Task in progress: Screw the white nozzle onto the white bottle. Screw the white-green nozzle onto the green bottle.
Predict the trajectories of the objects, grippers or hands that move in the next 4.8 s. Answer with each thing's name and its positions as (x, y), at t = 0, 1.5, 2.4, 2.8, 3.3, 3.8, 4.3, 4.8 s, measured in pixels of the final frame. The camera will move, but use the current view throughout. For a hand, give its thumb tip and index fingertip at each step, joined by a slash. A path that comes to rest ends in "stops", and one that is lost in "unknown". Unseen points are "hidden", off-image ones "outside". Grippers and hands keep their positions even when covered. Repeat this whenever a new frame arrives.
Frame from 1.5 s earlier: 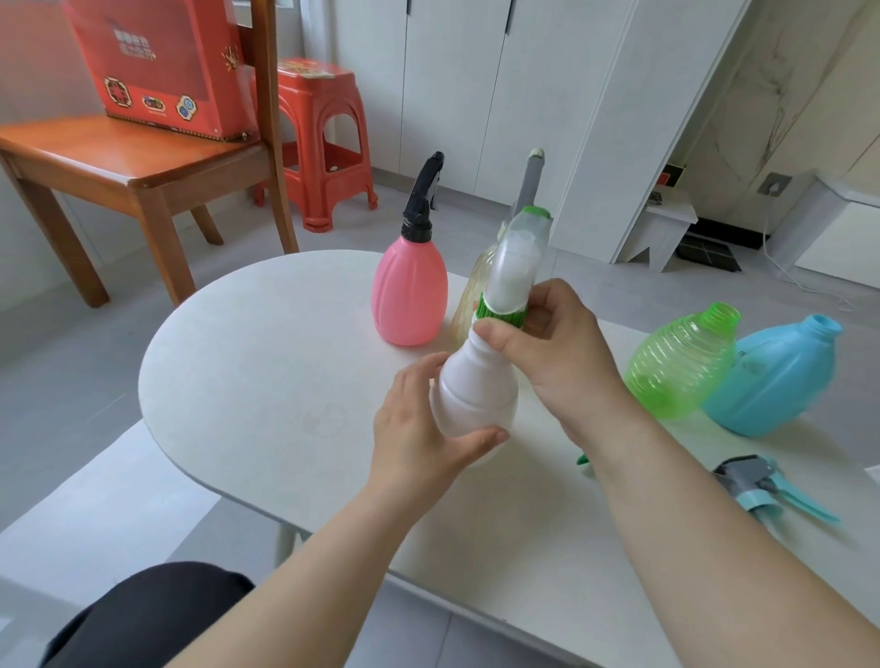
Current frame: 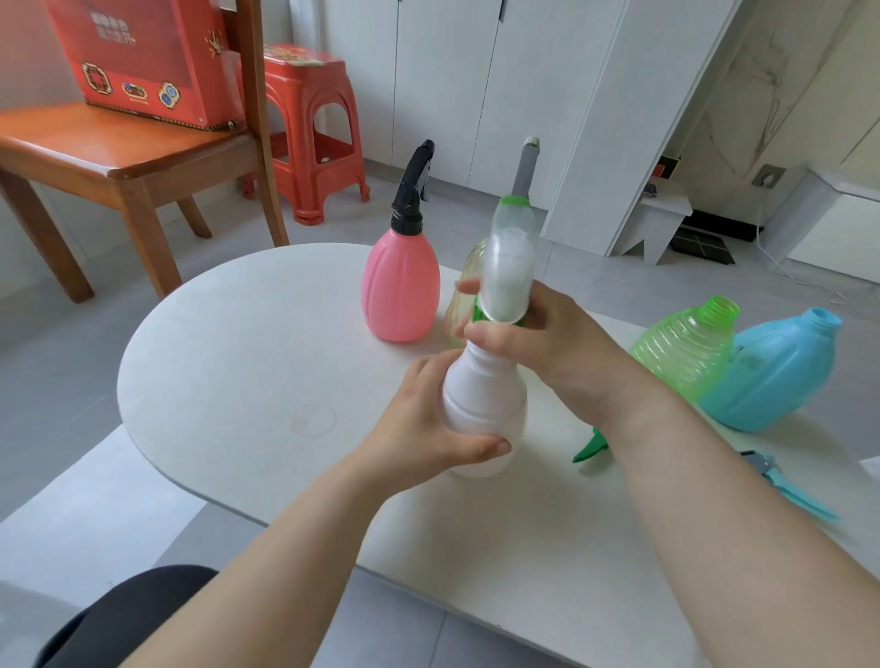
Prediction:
white bottle: (484, 399) (517, 408) (575, 337) (590, 311) stops
translucent white nozzle with green collar: (507, 269) (586, 271) (630, 222) stops
white-green spray nozzle: (593, 446) (593, 446) (593, 446) (593, 446) (672, 459) (709, 431) outside outside
left hand: (512, 446)/(491, 342) (515, 459)/(476, 355) (501, 452)/(494, 399) (499, 454)/(492, 401) (495, 462)/(490, 408) (495, 461)/(491, 408) (526, 457)/(541, 438) (700, 374)/(655, 307)
right hand: (462, 334)/(454, 306) (507, 319)/(524, 317) (571, 255)/(585, 253) (621, 285)/(644, 286) (624, 443)/(675, 464) (640, 427)/(661, 453) (755, 414)/(760, 410) outside

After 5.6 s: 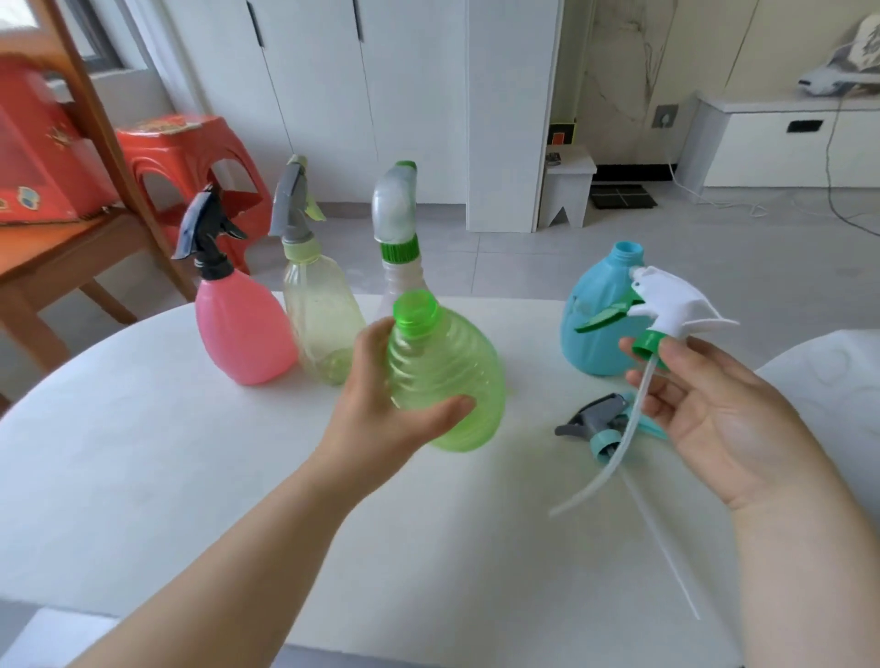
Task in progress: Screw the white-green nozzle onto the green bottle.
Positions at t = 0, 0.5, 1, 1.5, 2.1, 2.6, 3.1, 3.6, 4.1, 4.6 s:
green ribbed bottle: (445, 375) (282, 460) (265, 459) (270, 454) (308, 446) (334, 445) (331, 446) (329, 458) (322, 466) (335, 448)
white-green spray nozzle: (665, 306) (469, 203) (301, 126) (244, 315) (234, 337) (275, 336) (273, 332) (261, 344) (265, 349) (276, 346)
left hand: (472, 409)/(425, 327) (296, 496)/(246, 406) (269, 509)/(218, 424) (267, 490)/(232, 407) (312, 491)/(264, 397) (337, 488)/(292, 395) (324, 488)/(298, 379) (301, 514)/(292, 398) (314, 523)/(289, 389) (324, 508)/(294, 384)
right hand: (667, 346)/(662, 337) (471, 236)/(459, 229) (304, 172)/(294, 156) (254, 386)/(227, 350) (239, 407)/(225, 376) (268, 404)/(268, 375) (277, 403)/(256, 362) (271, 417)/(247, 375) (271, 426)/(259, 383) (273, 416)/(279, 369)

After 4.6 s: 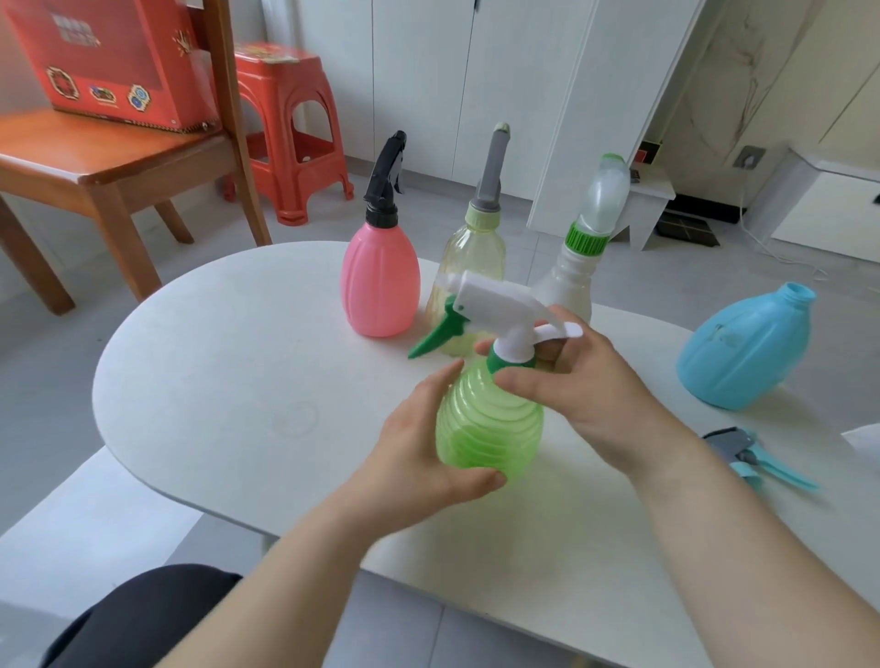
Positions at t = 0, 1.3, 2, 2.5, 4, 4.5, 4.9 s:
green ribbed bottle: (490, 420) (499, 414) (504, 423) (498, 429) (495, 424) (605, 392) (649, 344)
white-green spray nozzle: (503, 314) (544, 316) (522, 310) (541, 315) (533, 318) (688, 253) (727, 242)
left hand: (505, 477)/(467, 351) (537, 463)/(483, 359) (517, 478)/(505, 372) (514, 502)/(500, 375) (540, 481)/(462, 372) (524, 470)/(480, 377) (517, 468)/(511, 420)
right hand: (485, 380)/(492, 336) (498, 365)/(498, 341) (488, 374)/(484, 351) (490, 394)/(488, 357) (479, 371)/(511, 357) (626, 310)/(639, 303) (679, 277)/(691, 274)

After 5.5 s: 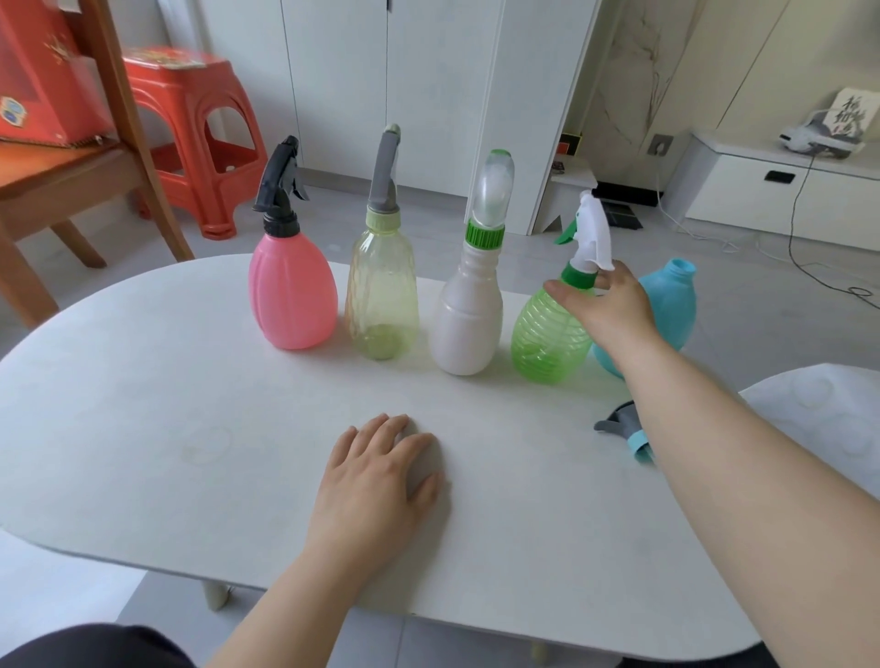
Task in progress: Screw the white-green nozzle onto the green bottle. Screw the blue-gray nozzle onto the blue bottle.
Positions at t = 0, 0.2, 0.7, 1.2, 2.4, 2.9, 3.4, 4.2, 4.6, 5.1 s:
blue bottle: (664, 310) (664, 310) (664, 310) (664, 310) (702, 357) (577, 440) (425, 449) (416, 420) (427, 420) (436, 429)
blue-gray spray nozzle: (627, 427) (627, 427) (656, 433) (740, 385) (799, 384) (788, 398) (712, 241) (447, 264) (432, 307) (456, 310)
left hand: (440, 461)/(434, 415) (439, 459)/(433, 415) (438, 459)/(435, 416) (512, 474)/(522, 447) (737, 300)/(721, 285) (574, 382)/(587, 355) (453, 412)/(430, 347) (444, 491)/(408, 378) (457, 487)/(410, 373) (459, 476)/(426, 357)
right hand: (545, 278)/(579, 262) (588, 287)/(616, 270) (604, 432)/(635, 444) (708, 384)/(696, 385) (741, 389)/(737, 393) (728, 408)/(735, 410) (631, 251)/(660, 245) (442, 303)/(439, 286) (425, 362)/(429, 336) (420, 358)/(453, 342)

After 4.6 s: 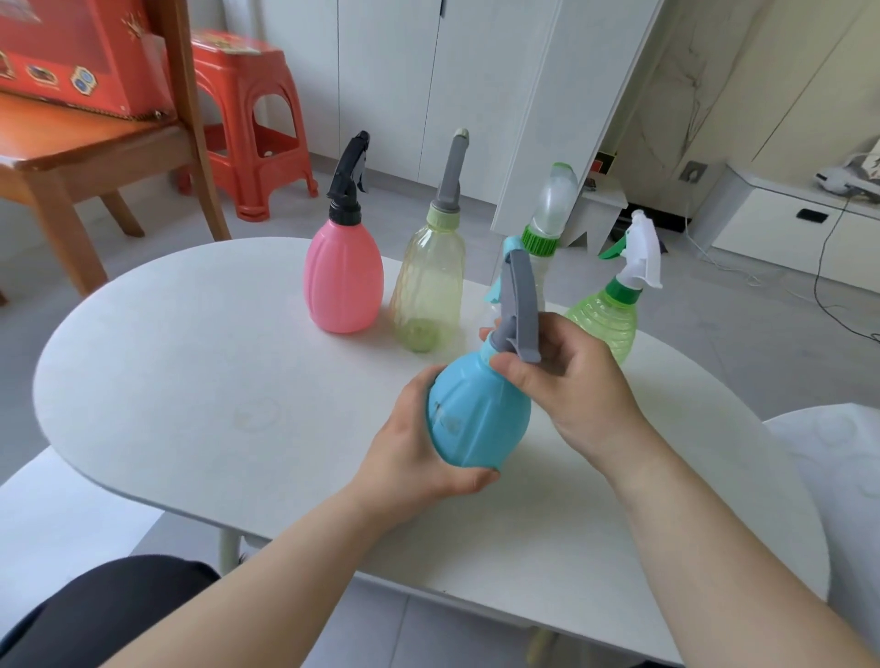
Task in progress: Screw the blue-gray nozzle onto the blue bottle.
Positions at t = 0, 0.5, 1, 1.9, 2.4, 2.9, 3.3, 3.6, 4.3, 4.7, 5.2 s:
blue bottle: (477, 410) (484, 419) (487, 438) (477, 403) (488, 404) (488, 404) (490, 420) (492, 416) (507, 399) (500, 385) (500, 402)
blue-gray spray nozzle: (516, 303) (532, 307) (538, 323) (521, 298) (531, 301) (532, 303) (523, 304) (524, 300) (626, 281) (642, 290) (635, 305)
left hand: (496, 477)/(458, 366) (500, 467)/(474, 352) (490, 485)/(495, 374) (516, 448)/(460, 348) (531, 449)/(466, 353) (535, 446)/(474, 351) (509, 468)/(495, 363) (519, 461)/(481, 361) (485, 422)/(511, 384) (492, 450)/(467, 356) (495, 448)/(484, 375)
right hand: (482, 356)/(493, 331) (477, 351)/(512, 340) (487, 386)/(491, 358) (467, 336)/(488, 329) (475, 340)/(501, 334) (477, 342)/(497, 326) (481, 369)/(484, 340) (465, 347)/(485, 341) (537, 299)/(571, 311) (552, 292)/(562, 300) (540, 308)/(579, 321)

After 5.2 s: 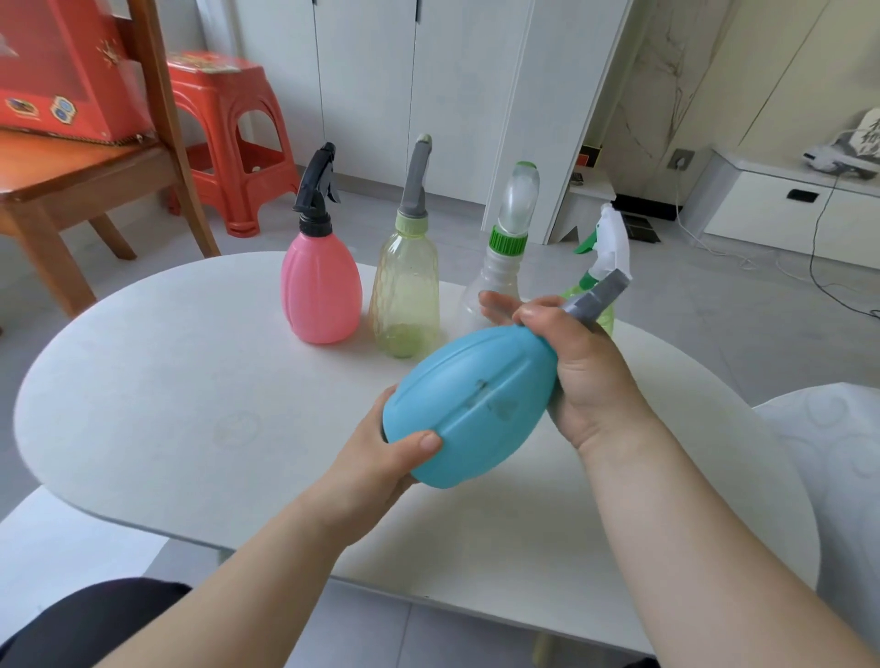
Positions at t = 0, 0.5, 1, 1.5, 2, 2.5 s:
blue bottle: (472, 404) (471, 414) (463, 434) (537, 411) (674, 368) (666, 365)
blue-gray spray nozzle: (594, 299) (576, 295) (520, 326) (597, 289) (749, 277) (727, 277)
left hand: (456, 452)/(457, 377) (470, 503)/(443, 359) (484, 494)/(463, 392) (485, 467)/(454, 380) (471, 448)/(451, 397) (471, 448)/(452, 396)
right hand: (504, 307)/(538, 318) (493, 325)/(516, 342) (450, 351)/(464, 362) (541, 331)/(560, 326) (703, 292)/(720, 288) (675, 305)/(706, 294)

